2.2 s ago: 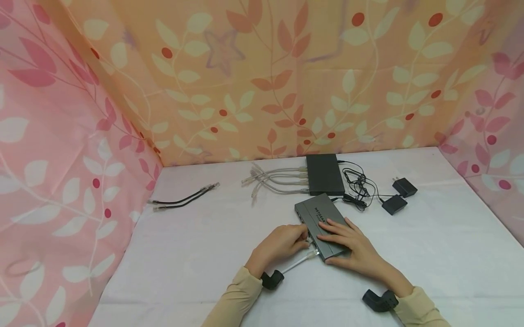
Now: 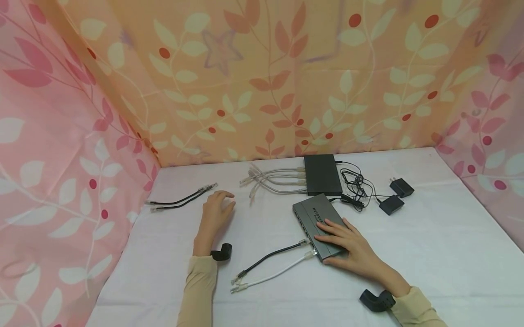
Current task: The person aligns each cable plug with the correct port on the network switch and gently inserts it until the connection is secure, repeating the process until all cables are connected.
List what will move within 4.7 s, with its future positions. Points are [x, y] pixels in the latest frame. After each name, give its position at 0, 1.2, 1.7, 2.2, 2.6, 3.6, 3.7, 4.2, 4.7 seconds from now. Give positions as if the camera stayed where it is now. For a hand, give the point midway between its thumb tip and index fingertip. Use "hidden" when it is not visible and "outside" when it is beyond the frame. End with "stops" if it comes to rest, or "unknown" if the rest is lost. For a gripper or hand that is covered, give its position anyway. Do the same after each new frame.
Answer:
short black network cable: [178, 202] [172, 204] [172, 204] [172, 199] [175, 199] [204, 217] [206, 217] [219, 221] [223, 223]
left hand: [232, 199] [198, 191] [198, 190] [195, 184] [201, 182] [233, 199] [235, 200] [245, 204] [250, 207]

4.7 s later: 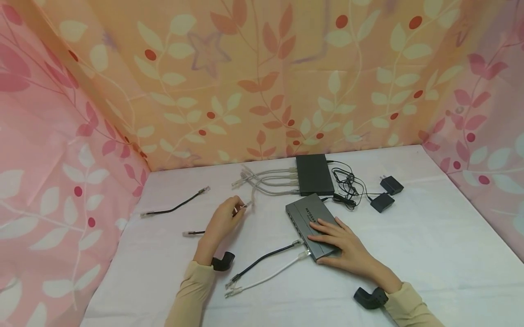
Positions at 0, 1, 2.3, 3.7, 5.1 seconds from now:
short black network cable: [215, 227] [235, 235] [257, 244] stops
left hand: [243, 209] [262, 222] [289, 235] [290, 237] [293, 235]
right hand: [312, 251] [312, 251] [312, 251] [314, 247] [319, 234]

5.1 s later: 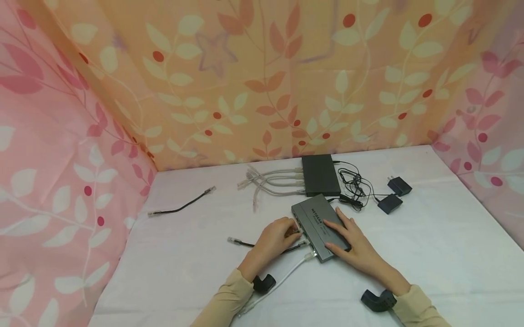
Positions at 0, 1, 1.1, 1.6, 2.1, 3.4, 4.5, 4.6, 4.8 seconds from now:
short black network cable: [183, 207] [183, 207] [183, 207] [183, 207] [183, 207] [182, 212] [192, 215] stops
left hand: [299, 235] [268, 212] [265, 211] [252, 206] [235, 202] [209, 198] [217, 193] [218, 193] [222, 193]
right hand: [325, 235] [322, 241] [319, 242] [315, 247] unknown

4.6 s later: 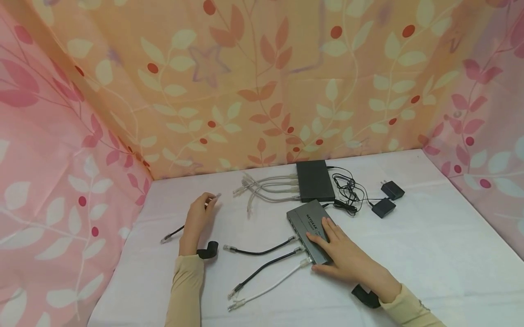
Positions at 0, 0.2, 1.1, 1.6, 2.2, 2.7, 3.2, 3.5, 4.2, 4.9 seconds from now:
short black network cable: [188, 223] [190, 221] [215, 222] [229, 227] [241, 232] [248, 234] [252, 235] [254, 236] [255, 235] [258, 229]
left hand: [214, 200] [217, 200] [244, 209] [260, 218] [273, 227] [281, 232] [285, 232] [287, 234] [290, 231] [292, 228]

